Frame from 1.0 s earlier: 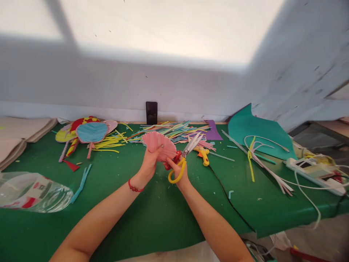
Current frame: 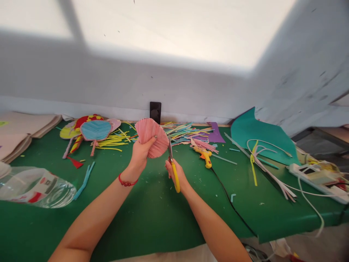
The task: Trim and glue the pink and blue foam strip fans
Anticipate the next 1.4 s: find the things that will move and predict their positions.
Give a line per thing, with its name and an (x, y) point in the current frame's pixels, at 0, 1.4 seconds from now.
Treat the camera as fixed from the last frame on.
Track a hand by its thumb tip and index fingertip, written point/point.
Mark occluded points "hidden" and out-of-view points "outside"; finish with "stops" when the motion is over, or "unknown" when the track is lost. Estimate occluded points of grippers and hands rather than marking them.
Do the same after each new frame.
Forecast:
pink foam strip fan: (152, 138) (166, 146)
scissors with red and yellow handles: (172, 162) (190, 155)
left hand: (157, 137)/(154, 134) (171, 149)/(167, 144)
right hand: (165, 161)/(167, 166) (179, 152)/(180, 156)

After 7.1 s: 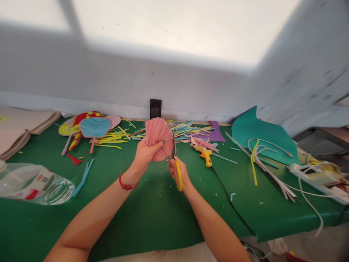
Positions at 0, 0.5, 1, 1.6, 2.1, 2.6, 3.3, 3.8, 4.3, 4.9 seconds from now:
scissors with red and yellow handles: hidden hidden hidden (177, 160) (177, 160) (177, 160) (178, 158) (179, 157) (184, 158) (179, 157)

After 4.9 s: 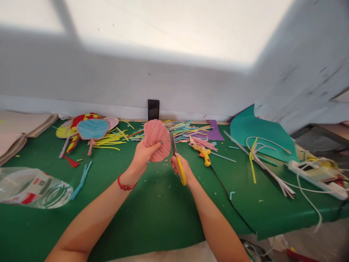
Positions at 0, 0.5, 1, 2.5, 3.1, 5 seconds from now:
pink foam strip fan: (158, 140) (158, 140) (156, 140) (151, 136) (141, 130) (138, 128)
scissors with red and yellow handles: (177, 156) (177, 158) (176, 158) (194, 159) stops
left hand: (163, 142)/(160, 138) (163, 142)/(159, 137) (162, 142)/(158, 137) (157, 138)/(153, 134) (147, 132)/(143, 128) (145, 130)/(141, 126)
right hand: (171, 156)/(172, 163) (170, 157)/(173, 164) (170, 158)/(172, 164) (193, 162)/(197, 161) (161, 171)/(161, 178) (195, 148)/(195, 148)

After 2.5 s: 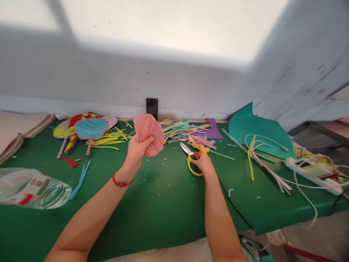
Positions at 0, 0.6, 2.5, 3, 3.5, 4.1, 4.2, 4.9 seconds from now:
pink foam strip fan: (149, 135) (139, 129) (136, 127) (138, 129) stops
left hand: (156, 137)/(151, 133) (145, 131)/(141, 127) (143, 129)/(139, 126) (144, 131)/(140, 126) stops
right hand: (191, 161)/(196, 159) (160, 170)/(160, 176) (194, 146)/(194, 146) (202, 155)/(205, 158) (210, 152)/(213, 152) (190, 165)/(194, 154) (189, 158)/(193, 151) (176, 139)/(176, 136)

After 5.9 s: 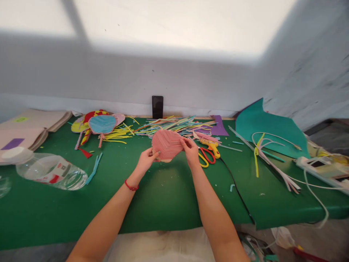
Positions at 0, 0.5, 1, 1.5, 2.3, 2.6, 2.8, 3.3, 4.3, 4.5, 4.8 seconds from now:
pink foam strip fan: (167, 145) (166, 145) (171, 141) (171, 146) (165, 150) (163, 147) (163, 149) (165, 148) (175, 139) (175, 138) (170, 143)
left hand: (162, 152)/(160, 150) (160, 150)/(161, 149) (150, 142)/(156, 143) (145, 141)/(155, 143) (157, 148)/(158, 145) (156, 148)/(155, 144) (157, 149)/(156, 145) (158, 148)/(158, 145) (145, 143)/(155, 146) (153, 145)/(160, 148) (153, 145)/(160, 146)
right hand: (181, 140)/(180, 138) (180, 141)/(180, 138) (181, 141)/(180, 141) (181, 141)/(182, 141) (177, 142)/(176, 142) (179, 141)/(175, 141) (174, 144)/(173, 143) (176, 143)/(175, 142) (186, 139)/(186, 140) (185, 139)/(186, 140) (181, 140)/(182, 141)

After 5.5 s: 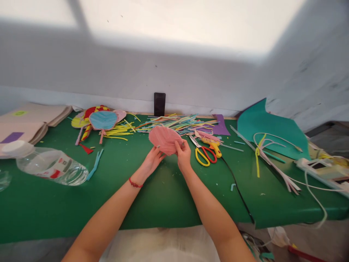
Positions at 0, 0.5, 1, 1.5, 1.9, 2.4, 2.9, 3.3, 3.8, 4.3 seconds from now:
pink foam strip fan: (165, 140) (155, 147) (157, 148) (158, 141) (155, 124) stops
scissors with red and yellow handles: (202, 152) (202, 152) (201, 151) (198, 150) (192, 138) (178, 146) (178, 145) (178, 145) (178, 145) (181, 143)
left hand: (160, 147)/(163, 143) (160, 146)/(157, 143) (161, 148)/(158, 144) (162, 140)/(159, 138) (159, 123)/(157, 122) stops
right hand: (176, 142)/(177, 142) (171, 146)/(171, 143) (201, 156)/(205, 152) (198, 154)/(202, 153) (185, 139)/(183, 145) (170, 147)/(170, 153) (170, 147)/(170, 152) (171, 147)/(171, 154) (171, 148)/(173, 155) (172, 147)/(173, 152)

